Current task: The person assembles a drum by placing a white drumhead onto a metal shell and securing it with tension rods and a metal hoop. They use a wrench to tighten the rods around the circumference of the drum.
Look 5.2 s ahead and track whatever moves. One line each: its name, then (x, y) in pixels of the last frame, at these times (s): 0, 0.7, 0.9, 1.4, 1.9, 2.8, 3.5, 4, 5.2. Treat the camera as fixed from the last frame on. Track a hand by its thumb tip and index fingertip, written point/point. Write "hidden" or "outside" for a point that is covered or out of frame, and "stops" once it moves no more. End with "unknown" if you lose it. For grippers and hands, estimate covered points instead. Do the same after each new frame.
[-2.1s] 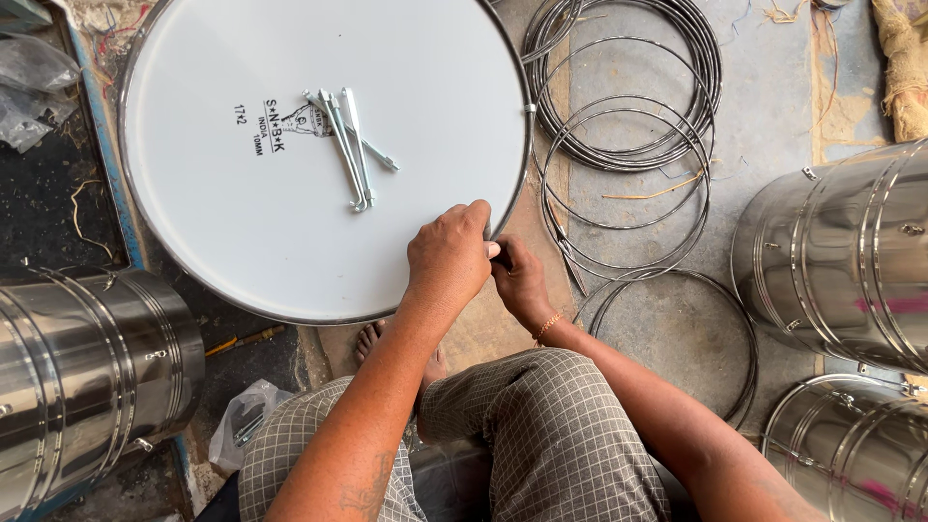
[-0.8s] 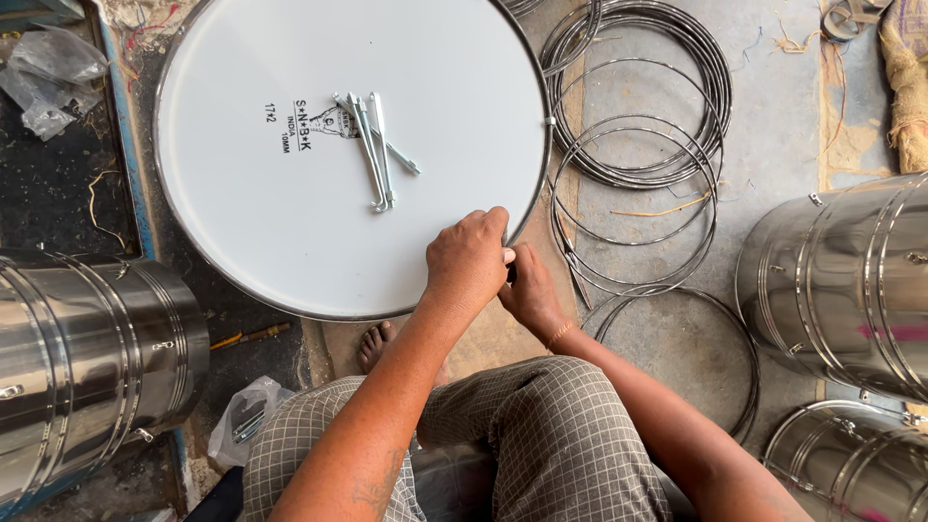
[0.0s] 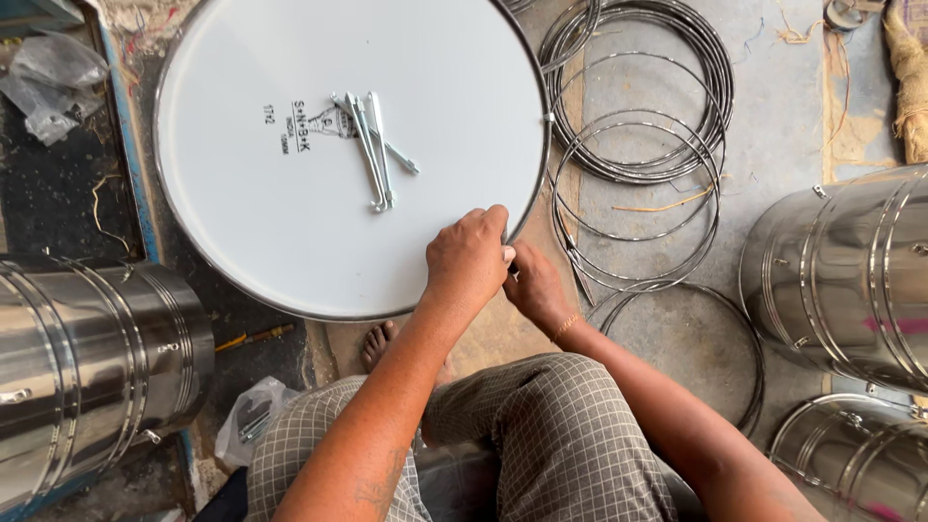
steel drum with white drumhead: (352, 128) (352, 128) (352, 128) (348, 134) (348, 135) (338, 144) (329, 163) (353, 145) (327, 177)
hooked metal tension rod: (383, 148) (383, 148) (383, 148) (383, 148) (383, 148) (383, 148) (383, 148) (383, 148) (345, 141)
left hand: (509, 252)/(491, 241) (509, 252)/(491, 239) (509, 254)/(492, 242) (508, 251)/(494, 243) (506, 250)/(496, 245) (507, 238)/(500, 237) (496, 243)/(492, 241) (271, 268)/(271, 268) (275, 365)/(267, 360)
right hand: (502, 272)/(508, 258) (502, 277)/(509, 259) (502, 273)/(507, 257) (497, 276)/(505, 260) (499, 275)/(507, 259) (512, 264)/(510, 252) (487, 272)/(490, 242) (481, 268)/(490, 258) (373, 152)/(366, 135)

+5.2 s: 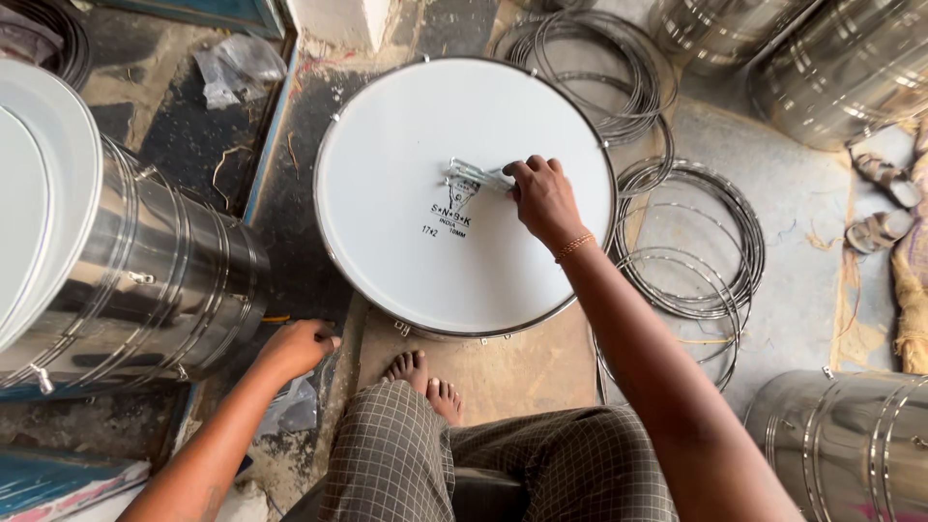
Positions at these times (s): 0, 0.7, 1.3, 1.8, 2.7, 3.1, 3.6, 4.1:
steel drum with white drumhead: (464, 197) (458, 175) (460, 177) (465, 181) (470, 191) stops
hooked metal tension rod: (486, 175) (603, 63) (553, 48) (559, 60) (526, 259) (504, 209) (500, 198) (502, 197)
left hand: (337, 341)/(327, 336) (427, 313)/(431, 297) (437, 313)/(438, 305) (432, 312)/(435, 307) (541, 243)/(521, 250) (509, 195)/(504, 199) (504, 190)/(498, 195) (513, 193)/(502, 200)
right hand: (509, 190)/(509, 176) (593, 99)/(583, 93) (550, 56)/(554, 69) (556, 76)/(567, 82) (543, 291)/(541, 271) (504, 261)/(525, 223) (519, 259)/(526, 223) (523, 249)/(522, 227)

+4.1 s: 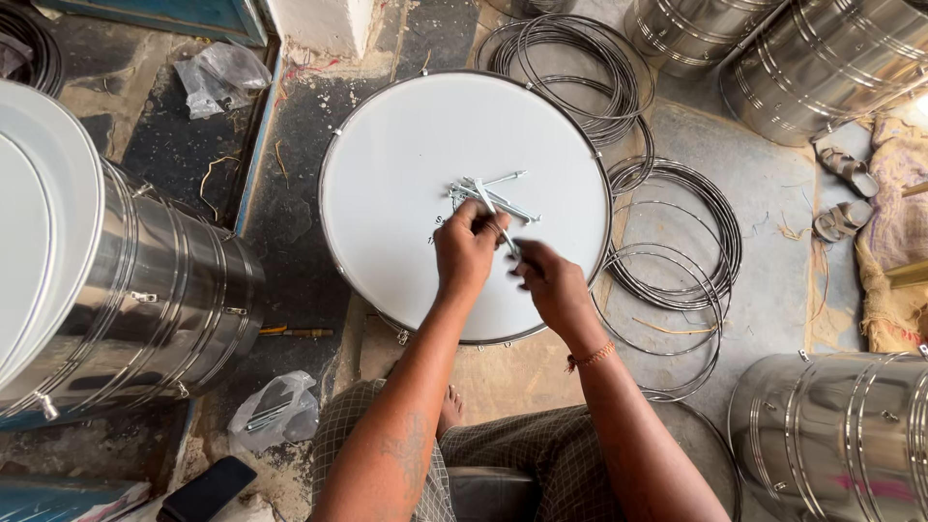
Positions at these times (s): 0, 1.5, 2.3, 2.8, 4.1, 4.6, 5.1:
steel drum with white drumhead: (464, 207) (464, 207) (456, 198) (451, 195) (457, 187) (457, 187) (450, 188)
hooked metal tension rod: (494, 216) (500, 225) (634, 212) (640, 207) (513, 256) (591, 254) (590, 256)
small metal socket wrench: hidden hidden hidden hidden (631, 253) (605, 259) (585, 266)
left hand: (507, 213)/(496, 220) (517, 223)/(501, 232) (356, 277)/(344, 283) (356, 286)/(345, 280) (529, 263)/(516, 248) (598, 256)/(591, 248) (597, 262)/(593, 249)
right hand: (517, 266)/(515, 245) (508, 274)/(513, 254) (624, 210)/(622, 221) (629, 210)/(621, 214) (612, 262)/(621, 261) (589, 265)/(601, 261) (577, 269)/(587, 260)

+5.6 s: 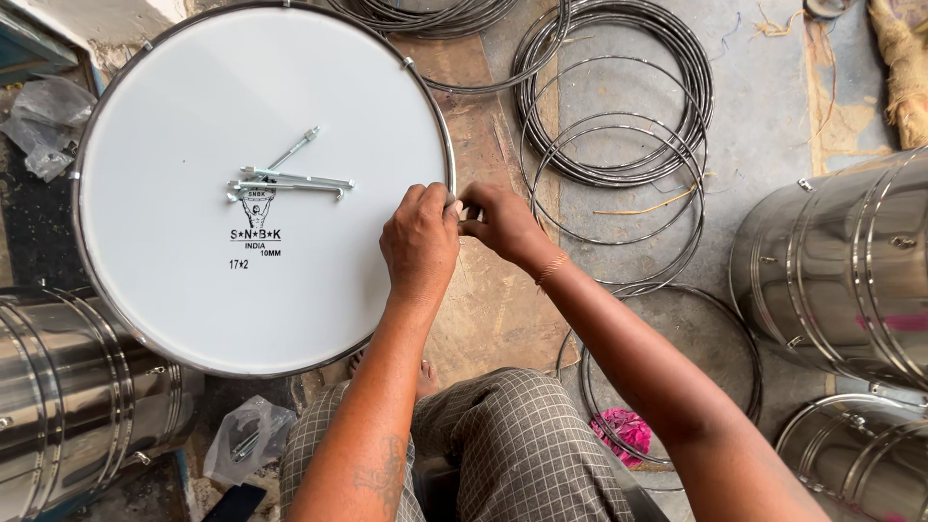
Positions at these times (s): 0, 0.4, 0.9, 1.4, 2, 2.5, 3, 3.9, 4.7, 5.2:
steel drum with white drumhead: (264, 188) (267, 189) (268, 190) (267, 191) (268, 191) (271, 191) (270, 197) (264, 201) (245, 209) (241, 210)
small metal socket wrench: (471, 213) (486, 228) (478, 222) (475, 219) (473, 222) (500, 203) (526, 184) (478, 232) hidden hidden
right hand: (465, 228)/(469, 210) (474, 238)/(479, 233) (459, 231)/(473, 215) (461, 226)/(467, 205) (467, 225)/(464, 193) (471, 247)/(476, 205) (519, 191)/(529, 154) (471, 234)/(475, 224) stops

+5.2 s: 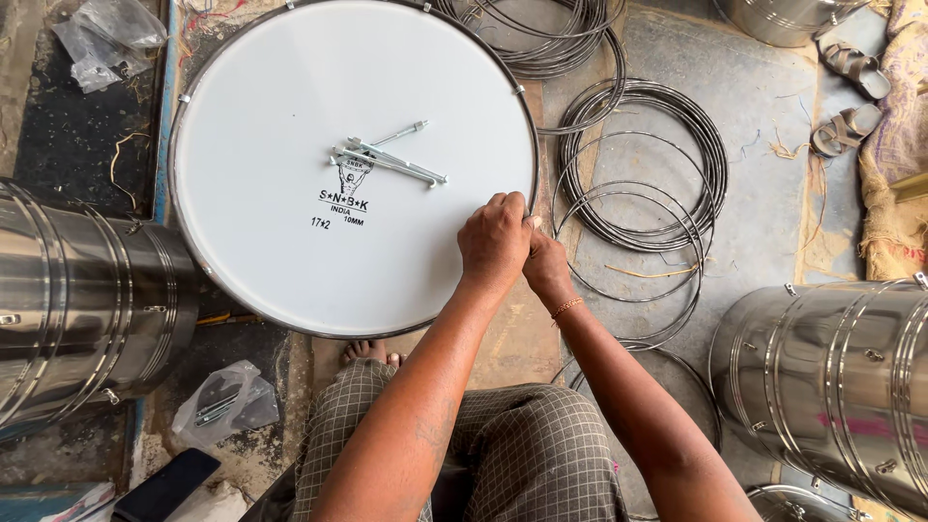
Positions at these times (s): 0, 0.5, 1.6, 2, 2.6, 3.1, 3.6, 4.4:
steel drum with white drumhead: (354, 167) (345, 178) (345, 178) (345, 178) (345, 178) (345, 178) (345, 178) (385, 157)
hooked metal tension rod: (396, 161) (396, 161) (396, 161) (396, 161) (452, 324) (449, 320) hidden hidden
left hand: (531, 220)/(513, 216) (513, 198)/(496, 207) (393, 190)/(377, 199) (391, 213)/(375, 221) (419, 239)/(402, 242) (433, 274)/(436, 269) (101, 190)/(120, 201) (290, 291)/(297, 295)
right hand: (517, 244)/(519, 241) (569, 195)/(569, 181) (456, 206)/(463, 200) (497, 256)/(517, 249) (449, 325)/(461, 318) (452, 333)/(463, 318) (549, 262)/(555, 257) (526, 213)/(524, 199)

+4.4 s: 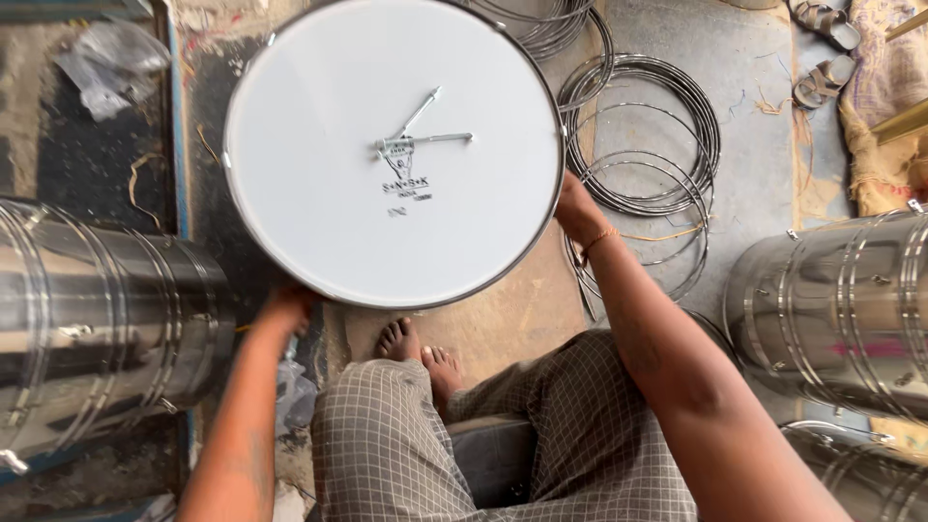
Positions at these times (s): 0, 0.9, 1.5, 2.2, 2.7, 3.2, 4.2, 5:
hooked metal tension rod: hidden (421, 198) (416, 163) (434, 171) (446, 174) (425, 163) (517, 123) (552, 207)
small metal socket wrench: hidden hidden hidden hidden hidden hidden (565, 194) (550, 227)
left hand: (312, 293)/(318, 297) (440, 194)/(439, 205) (429, 153)/(427, 158) (452, 159)/(443, 173) (464, 166)/(450, 177) (439, 156)/(430, 171) (538, 124)/(516, 115) (553, 211)/(541, 199)
right hand: (532, 189)/(528, 177) (448, 238)/(444, 224) (464, 213)/(469, 185) (452, 222)/(461, 205) (447, 232)/(472, 214) (451, 221)/(475, 209) (559, 203)/(567, 199) (547, 223)/(550, 220)

